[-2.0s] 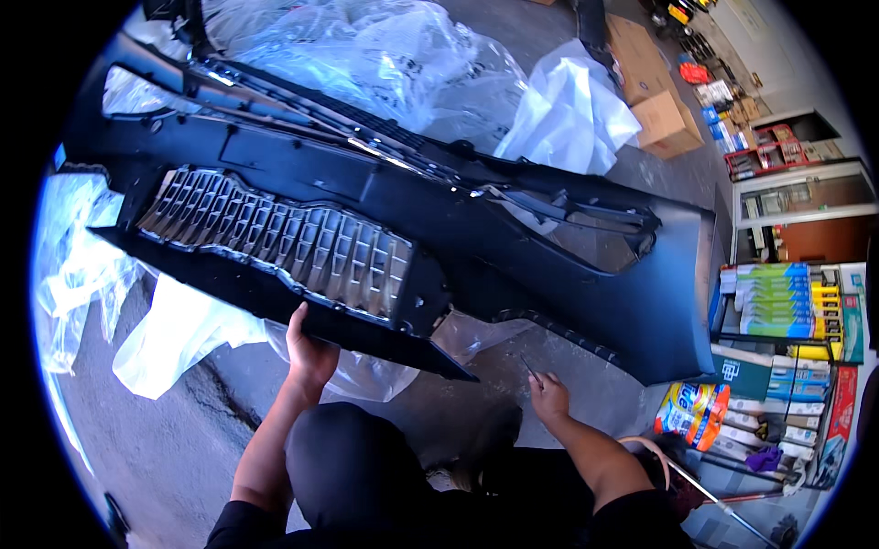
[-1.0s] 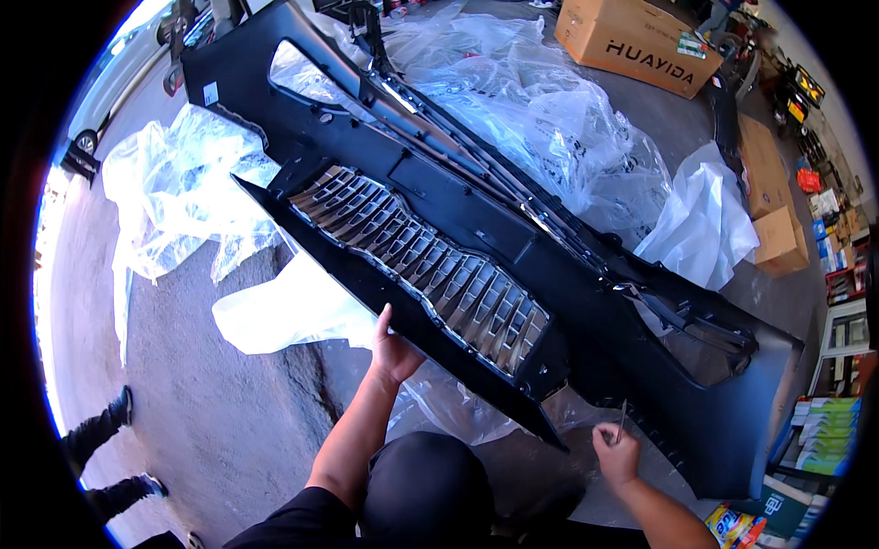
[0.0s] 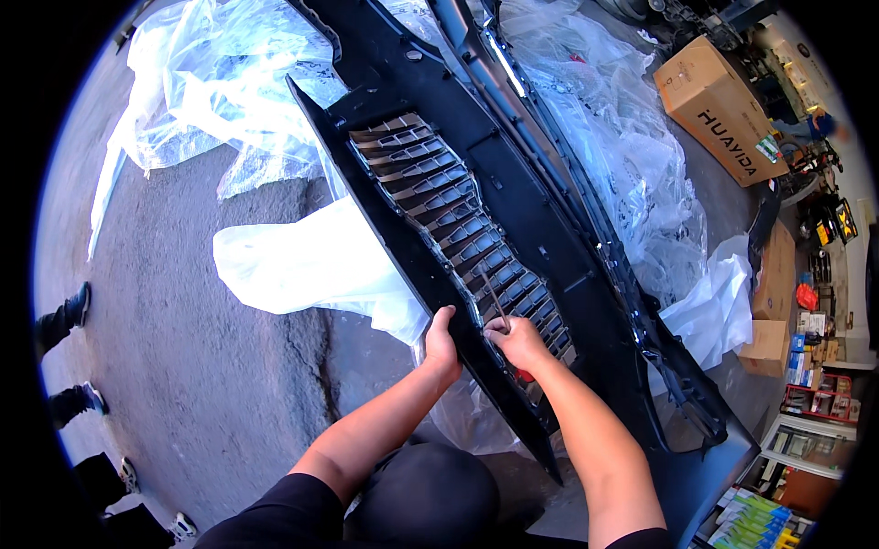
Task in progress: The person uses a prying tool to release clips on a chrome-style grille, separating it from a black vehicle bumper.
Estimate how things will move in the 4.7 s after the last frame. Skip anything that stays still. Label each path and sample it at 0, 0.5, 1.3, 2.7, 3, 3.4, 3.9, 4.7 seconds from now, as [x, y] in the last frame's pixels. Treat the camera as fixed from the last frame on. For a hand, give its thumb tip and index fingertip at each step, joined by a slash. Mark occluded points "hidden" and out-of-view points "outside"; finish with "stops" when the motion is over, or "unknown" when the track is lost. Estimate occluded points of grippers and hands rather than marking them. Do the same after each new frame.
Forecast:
red-handled screwdriver: [504, 320] [486, 328] [483, 331] [486, 329] [487, 332] [498, 324] [508, 320] [566, 363]
right hand: [487, 333]/[489, 330] [484, 337]/[489, 330] [482, 337]/[486, 331] [482, 339]/[489, 334] [485, 337]/[493, 334] [484, 335]/[493, 330] [487, 337]/[490, 330] [586, 389]/[582, 357]

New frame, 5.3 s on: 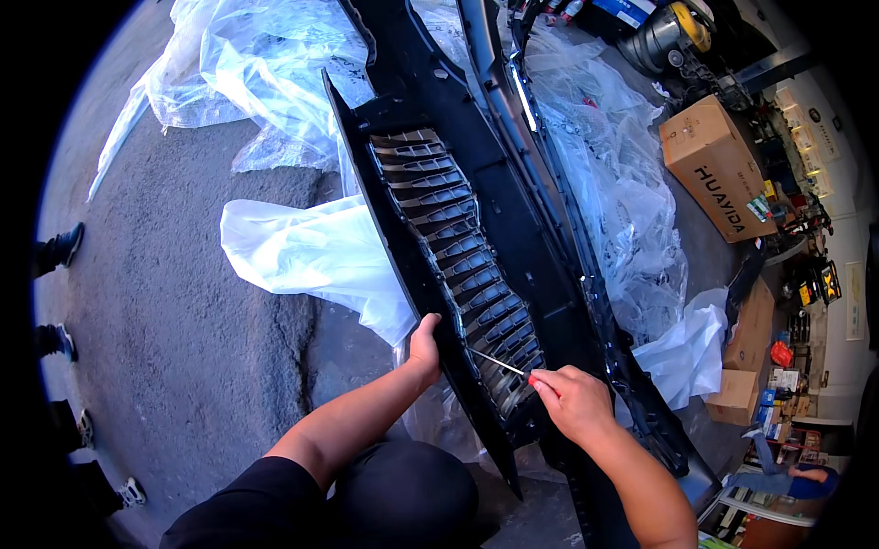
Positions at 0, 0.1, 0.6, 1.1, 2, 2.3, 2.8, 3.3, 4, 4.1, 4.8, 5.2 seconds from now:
red-handled screwdriver: [521, 373] [520, 372] [521, 369] [521, 370] [482, 365] [483, 364] [485, 361] [476, 377] [481, 374] [481, 372] [470, 368] [481, 366]
left hand: [436, 314]/[449, 320] [435, 313]/[447, 319] [436, 313]/[449, 321] [435, 314]/[449, 321] [435, 312]/[448, 321] [438, 312]/[448, 321] [438, 316]/[451, 325] [442, 315]/[456, 322] [443, 310]/[465, 317] stops
right hand: [540, 384]/[539, 374] [539, 383]/[538, 373] [539, 379]/[537, 370] [538, 380]/[537, 371] [495, 384]/[501, 371] [460, 400]/[472, 387] [493, 379]/[504, 371] [473, 401]/[492, 381] [489, 397]/[497, 383] [491, 397]/[497, 382] [479, 384]/[488, 377] [501, 389]/[502, 377]

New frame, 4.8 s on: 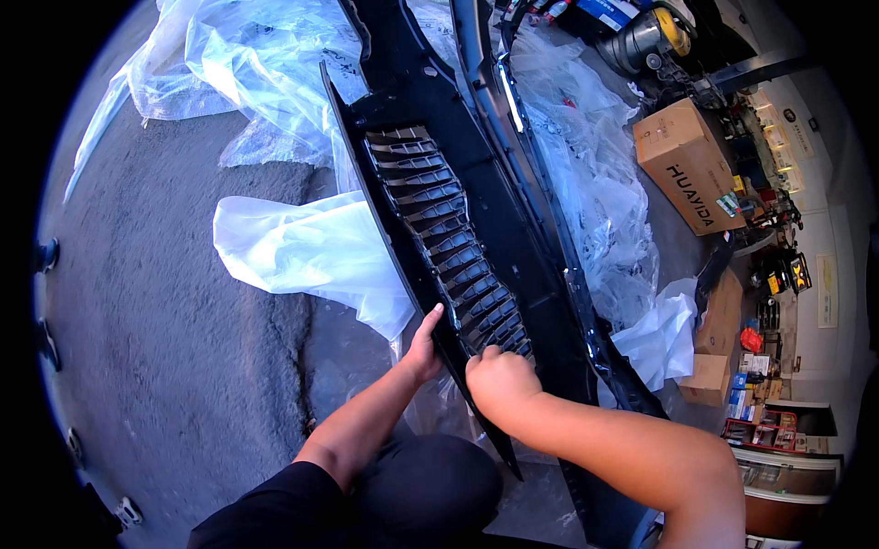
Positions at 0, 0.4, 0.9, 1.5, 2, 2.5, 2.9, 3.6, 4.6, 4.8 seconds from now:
black bumper with chrome grille: [494, 211] [491, 209] [491, 209] [491, 209] [490, 207] [499, 216] [510, 242] [489, 202] stops
red-handled screwdriver: [470, 357] [480, 355] [492, 359] [481, 347] [484, 346] hidden hidden hidden [491, 354] [490, 341]
left hand: [436, 304]/[456, 311] [438, 305]/[459, 312] [438, 308]/[456, 317] [438, 310]/[453, 317] [439, 313]/[455, 319] [406, 304]/[453, 314] [421, 309]/[452, 322] [390, 326]/[418, 335] [435, 320]/[459, 327] [434, 319]/[462, 322]
right hand: [480, 372]/[487, 365] [501, 375]/[501, 364] [500, 369]/[510, 364] [498, 363]/[502, 354] [498, 362]/[502, 359] [493, 367]/[492, 350] [455, 354]/[457, 347] [471, 358]/[470, 335] [488, 359]/[492, 355] [499, 361]/[499, 352]

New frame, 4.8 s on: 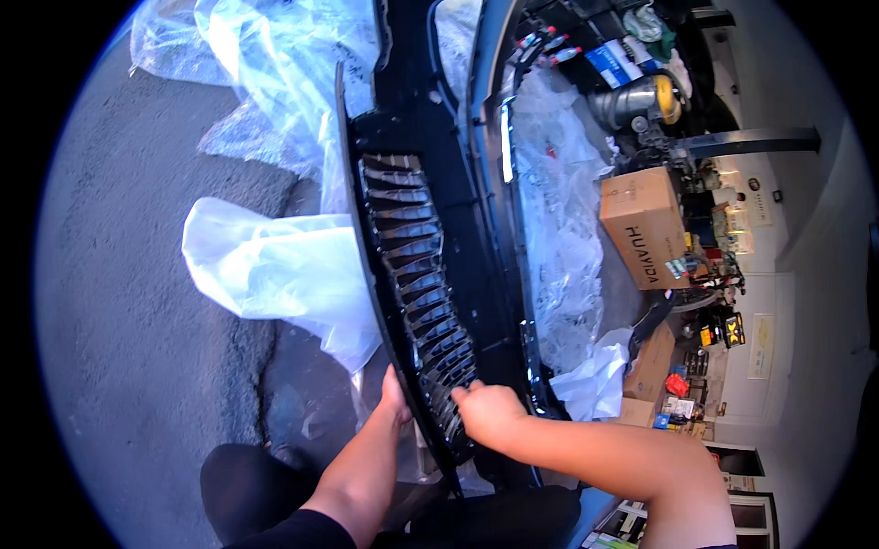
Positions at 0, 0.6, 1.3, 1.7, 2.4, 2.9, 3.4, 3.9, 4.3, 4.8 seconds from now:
black bumper with chrome grille: [470, 254] [463, 247] [467, 252] [467, 255] [466, 253] [470, 266] [476, 273] stops
red-handled screwdriver: [456, 391] [448, 396] [449, 386] [453, 391] [455, 384] [478, 442] stops
left hand: [396, 355]/[423, 362] [397, 357]/[416, 368] [400, 357]/[417, 367] [400, 358]/[415, 370] [397, 367]/[416, 377] [398, 393]/[426, 399] [406, 395]/[423, 401] stops
right hand: [464, 411]/[463, 402] [458, 415]/[457, 404] [470, 412]/[465, 397] [471, 411]/[467, 403] [464, 392]/[466, 389] [482, 456]/[484, 448] [481, 459]/[483, 451] [480, 457]/[482, 450] [485, 451]/[486, 445] [482, 450]/[484, 442]

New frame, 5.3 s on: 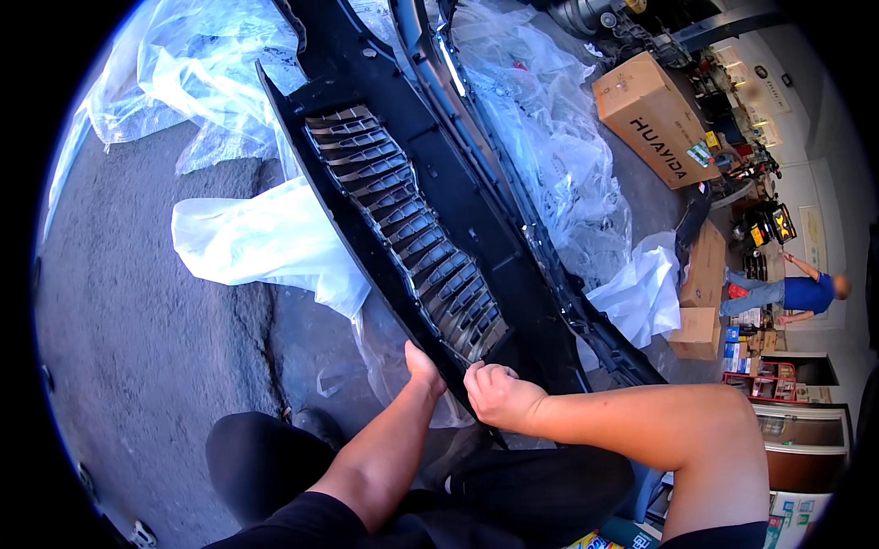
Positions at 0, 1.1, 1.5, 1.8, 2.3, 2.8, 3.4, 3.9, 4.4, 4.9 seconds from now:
right hand: [484, 389]/[486, 372] [479, 380]/[486, 367] [498, 378]/[495, 364] [491, 384]/[489, 364] [488, 385]/[476, 367] [496, 380]/[482, 359] [498, 378]/[483, 360] [490, 381]/[486, 364] stops

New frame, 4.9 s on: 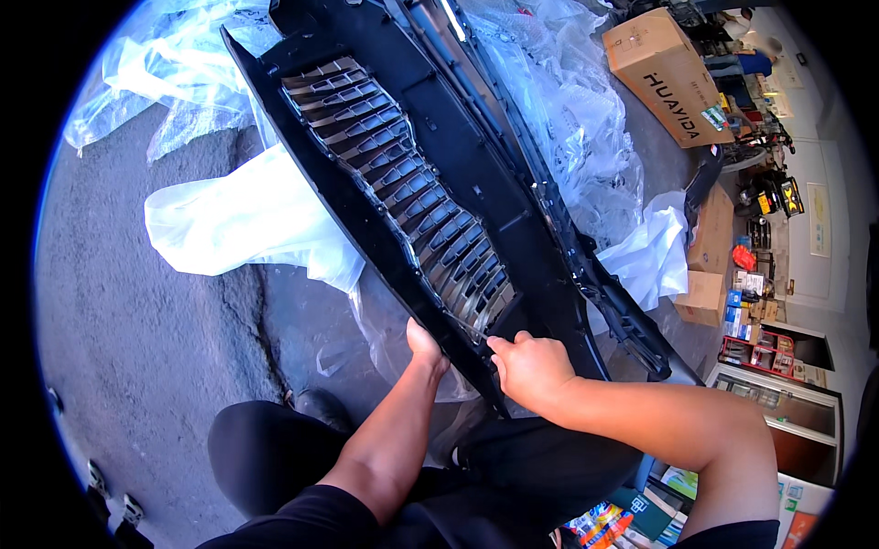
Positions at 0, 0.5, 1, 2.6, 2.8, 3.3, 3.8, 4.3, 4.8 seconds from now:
black bumper with chrome grille: [450, 136] [454, 139] [460, 153] stops
red-handled screwdriver: [488, 340] [500, 341] [546, 405] [543, 392] stops
left hand: [422, 303]/[439, 307] [417, 307]/[438, 307] [444, 334]/[469, 340] stops
right hand: [497, 358]/[497, 344] [501, 348]/[503, 337] [553, 422]/[552, 405] [553, 408]/[550, 394] stops

